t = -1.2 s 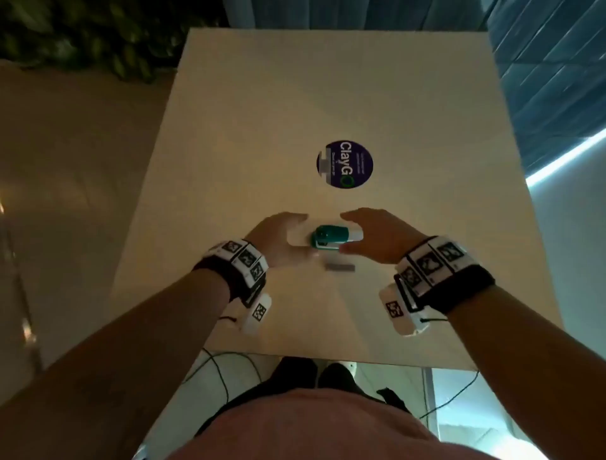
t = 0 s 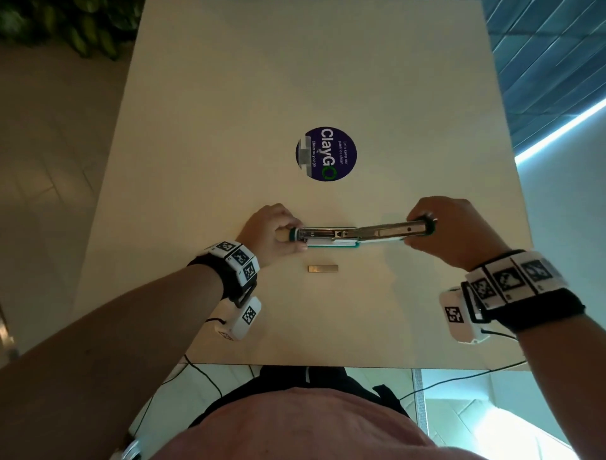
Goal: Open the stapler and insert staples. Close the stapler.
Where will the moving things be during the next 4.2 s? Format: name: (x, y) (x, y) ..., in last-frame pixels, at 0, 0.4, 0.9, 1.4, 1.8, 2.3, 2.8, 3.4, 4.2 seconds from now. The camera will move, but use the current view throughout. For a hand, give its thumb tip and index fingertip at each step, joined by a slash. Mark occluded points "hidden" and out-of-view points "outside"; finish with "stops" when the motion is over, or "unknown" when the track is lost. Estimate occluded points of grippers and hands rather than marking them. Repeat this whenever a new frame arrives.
strip of metal staples: (323, 268) (323, 268) (323, 268) (326, 266) (323, 231) (321, 233) stops
left hand: (307, 249)/(304, 228) (307, 249)/(305, 228) (333, 274)/(328, 262) (323, 270)/(324, 269) (322, 234)/(323, 232) (321, 236)/(322, 234) (318, 238)/(322, 234) (316, 238)/(315, 238) (304, 250)/(301, 230)
right hand: (409, 239)/(409, 226) (399, 245)/(390, 232) (398, 245)/(391, 231) (398, 245)/(392, 230) (397, 245)/(391, 230) (398, 245)/(390, 231) (397, 246)/(391, 230) (397, 245)/(391, 230) (403, 248)/(395, 230)

